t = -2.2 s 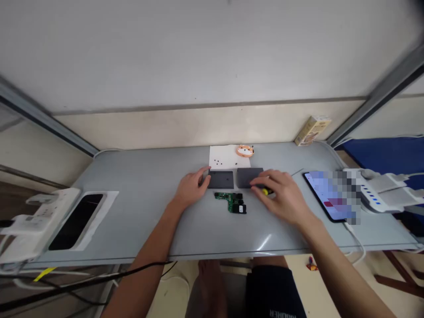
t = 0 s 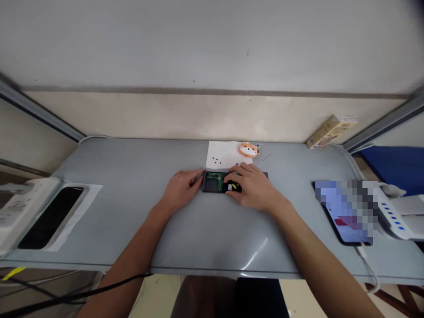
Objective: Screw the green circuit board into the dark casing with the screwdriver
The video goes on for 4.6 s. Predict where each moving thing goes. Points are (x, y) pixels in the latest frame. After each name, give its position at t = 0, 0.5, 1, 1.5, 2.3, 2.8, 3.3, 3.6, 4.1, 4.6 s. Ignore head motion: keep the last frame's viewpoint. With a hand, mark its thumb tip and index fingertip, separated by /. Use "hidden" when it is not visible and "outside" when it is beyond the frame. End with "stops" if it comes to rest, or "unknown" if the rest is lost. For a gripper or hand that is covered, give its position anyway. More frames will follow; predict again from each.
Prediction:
black and yellow screwdriver: (242, 180) (266, 167) (259, 158) (258, 159) (259, 158) (255, 160) (258, 160) (254, 162) (253, 164) (251, 165)
tiny black screw: (237, 164) (237, 164) (237, 164) (237, 164) (232, 159) (225, 162) (229, 165) (223, 170) (220, 172) (221, 174)
left hand: (201, 177)/(205, 172) (201, 174)/(205, 166) (230, 189)/(234, 171) (227, 189)/(229, 171) (227, 189)/(230, 172) (227, 190)/(229, 172) (228, 190)/(228, 175) (222, 179)/(222, 171) (220, 176)/(221, 175) (220, 176)/(221, 176)
right hand: (228, 191)/(225, 184) (259, 160)/(252, 159) (266, 148)/(261, 155) (265, 148)/(259, 156) (271, 148)/(264, 156) (277, 147)/(262, 156) (281, 145)/(267, 155) (276, 146)/(262, 157) (272, 146)/(261, 157) (270, 147)/(258, 159)

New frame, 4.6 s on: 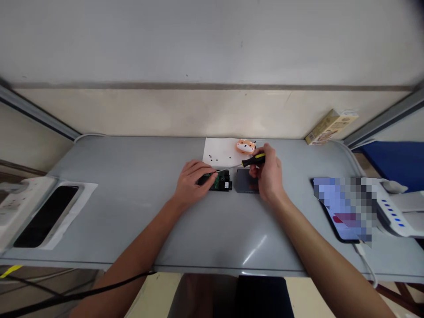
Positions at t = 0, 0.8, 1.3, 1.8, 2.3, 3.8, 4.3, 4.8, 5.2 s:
black and yellow screwdriver: (248, 163) (248, 163) (248, 164) (246, 164) (241, 168) (226, 157) (231, 159) stops
tiny black screw: (218, 171) (218, 172) (219, 174) (218, 174) (228, 177) hidden hidden hidden hidden
left hand: (216, 173)/(216, 173) (215, 175)/(217, 174) (216, 176)/(219, 175) (215, 176)/(218, 175) (221, 184)/(224, 166) (223, 187)/(221, 182) stops
right hand: (266, 144)/(255, 156) (267, 143)/(258, 155) (269, 142)/(257, 158) (266, 143)/(257, 155) (250, 157)/(247, 157) (218, 142)/(222, 147) (231, 144)/(234, 148) (240, 138)/(243, 150) (245, 135)/(239, 147)

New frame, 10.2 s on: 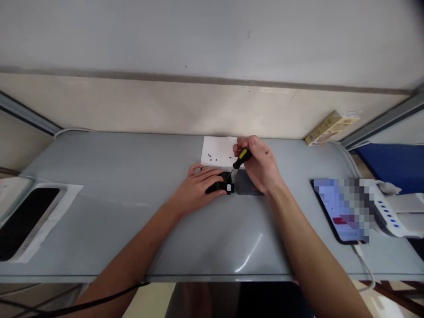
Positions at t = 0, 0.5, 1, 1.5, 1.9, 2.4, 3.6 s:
black and yellow screwdriver: (239, 162) (237, 162) (239, 158) (250, 147) (244, 149) (237, 152) (229, 157)
tiny black screw: (230, 157) (230, 157) (230, 157) (229, 158) (215, 161) (208, 166) (203, 173)
left hand: (224, 190)/(224, 183) (224, 190)/(223, 183) (224, 190)/(224, 183) (209, 177)/(217, 176) (206, 170)/(208, 165) (207, 169)/(209, 169) (197, 167)/(204, 166)
right hand: (253, 137)/(245, 149) (247, 138)/(244, 148) (243, 141)/(237, 147) (267, 131)/(259, 139) (265, 130)/(253, 140) (256, 134)/(244, 144) (243, 140)/(237, 148)

